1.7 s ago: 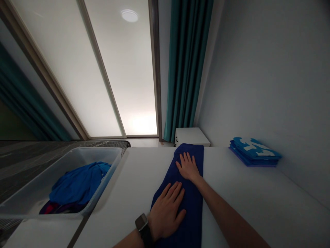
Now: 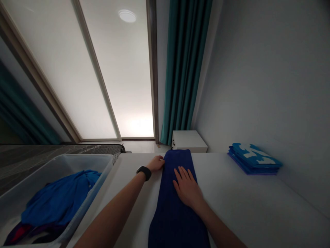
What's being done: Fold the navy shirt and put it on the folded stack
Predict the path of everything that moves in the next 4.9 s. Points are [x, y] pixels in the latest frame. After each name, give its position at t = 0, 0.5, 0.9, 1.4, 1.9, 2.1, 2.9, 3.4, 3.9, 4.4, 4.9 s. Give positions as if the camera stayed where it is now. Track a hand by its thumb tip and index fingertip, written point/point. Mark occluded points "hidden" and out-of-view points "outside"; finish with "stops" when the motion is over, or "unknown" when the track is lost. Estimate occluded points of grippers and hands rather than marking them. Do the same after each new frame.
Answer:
navy shirt: [178, 200] [178, 200] [178, 200] [179, 201] [178, 201] [178, 201] [177, 200] [178, 202] [179, 207] [181, 211] [182, 220]
left hand: [165, 162]/[166, 161] [169, 161]/[168, 160] [168, 158]/[166, 155] [169, 165]/[167, 158] [168, 163]/[166, 158] [168, 161]/[167, 160] [171, 154]/[168, 156] [167, 153]/[167, 153] [166, 178]/[168, 169] [159, 193]/[162, 190] [158, 219]/[161, 212]

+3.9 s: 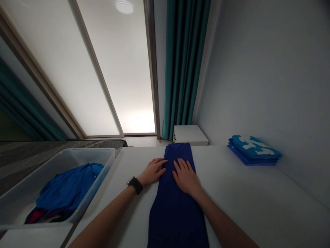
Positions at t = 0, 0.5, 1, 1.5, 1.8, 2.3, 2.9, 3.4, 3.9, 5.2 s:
navy shirt: [178, 195] [180, 199] [181, 206] [180, 207] [181, 211] [182, 209] [182, 212] [182, 210] [182, 215] [181, 215]
left hand: [165, 169]/[168, 161] [159, 182]/[162, 179] [157, 204]/[161, 198] [155, 219]/[162, 206] [156, 214]/[159, 212] [161, 208]/[163, 200] [162, 222]/[162, 210] [159, 205]/[162, 205] [153, 231]/[157, 226] [159, 240]/[159, 227]
right hand: [174, 171]/[174, 161] [175, 171]/[174, 162] [176, 220]/[173, 197] [177, 230]/[171, 207] outside/[160, 244] outside outside outside outside outside

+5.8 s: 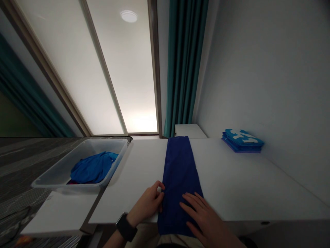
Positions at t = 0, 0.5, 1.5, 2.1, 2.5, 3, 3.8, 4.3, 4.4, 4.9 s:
navy shirt: [181, 183] [181, 184] [181, 183] [181, 184] [182, 186] [183, 180] [180, 166] stops
left hand: [164, 192]/[165, 191] [161, 186]/[163, 184] [163, 190]/[165, 184] [154, 225]/[171, 211] [166, 218]/[173, 215] [172, 204]/[174, 207] [171, 160]/[170, 157] [169, 166]/[168, 159] [169, 169]/[168, 159] [168, 171]/[166, 162]
right hand: [191, 222]/[178, 205] [189, 221]/[175, 208] [190, 228]/[175, 209] [208, 223]/[188, 214] [206, 224]/[192, 217] [209, 215]/[198, 202] [190, 165]/[191, 159] [191, 166]/[189, 163] stops

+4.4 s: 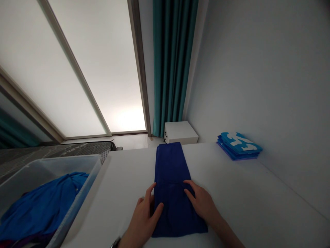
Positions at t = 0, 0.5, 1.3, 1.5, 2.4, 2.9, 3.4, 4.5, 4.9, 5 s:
left hand: [159, 202]/[157, 184] [157, 205]/[155, 187] [160, 184]/[160, 173] [160, 183]/[160, 172] [180, 204]/[177, 182] [177, 203]/[177, 182] unknown
right hand: [187, 189]/[184, 182] [186, 191]/[183, 184] [184, 179]/[181, 178] [184, 178]/[181, 176] [186, 179]/[181, 171] [181, 197]/[177, 182] [205, 216]/[199, 201] [199, 207]/[190, 192] [201, 209]/[191, 192] [202, 211]/[192, 193]

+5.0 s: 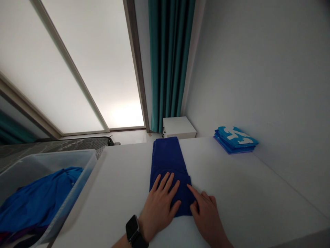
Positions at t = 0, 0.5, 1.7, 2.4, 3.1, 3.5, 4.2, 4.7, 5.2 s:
navy shirt: [170, 178] [171, 179] [170, 178] [169, 178] [166, 198] [166, 202] [165, 198] stops
left hand: [179, 202]/[181, 182] [178, 203]/[180, 180] [178, 203]/[176, 177] [170, 200]/[172, 176] [169, 229]/[169, 198] [145, 198]/[149, 185] [150, 196]/[150, 193] [150, 188]/[149, 187] [150, 187]/[149, 184]
right hand: [196, 203]/[187, 186] [187, 171]/[185, 170] [180, 182]/[176, 170] [175, 185]/[177, 170] [174, 205]/[173, 185] [179, 195]/[175, 182] [178, 183]/[175, 185] [179, 180]/[173, 178] [178, 178]/[171, 175]

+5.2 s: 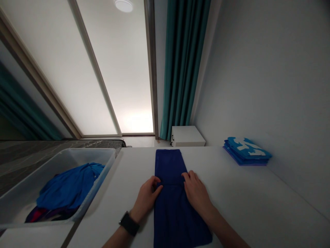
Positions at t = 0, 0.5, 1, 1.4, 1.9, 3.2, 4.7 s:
navy shirt: [174, 198] [174, 193] [173, 184] [173, 178] stops
left hand: [161, 186]/[160, 184] [161, 184]/[161, 180] [153, 154]/[155, 156] [158, 152]/[157, 156] [158, 153]/[157, 156] [160, 163]/[156, 169] [161, 168]/[156, 167]
right hand: [187, 182]/[181, 178] [165, 197]/[162, 184] [156, 194]/[154, 179] [158, 193]/[155, 178] [159, 195]/[152, 181] [158, 192]/[153, 185] [157, 196]/[153, 196]

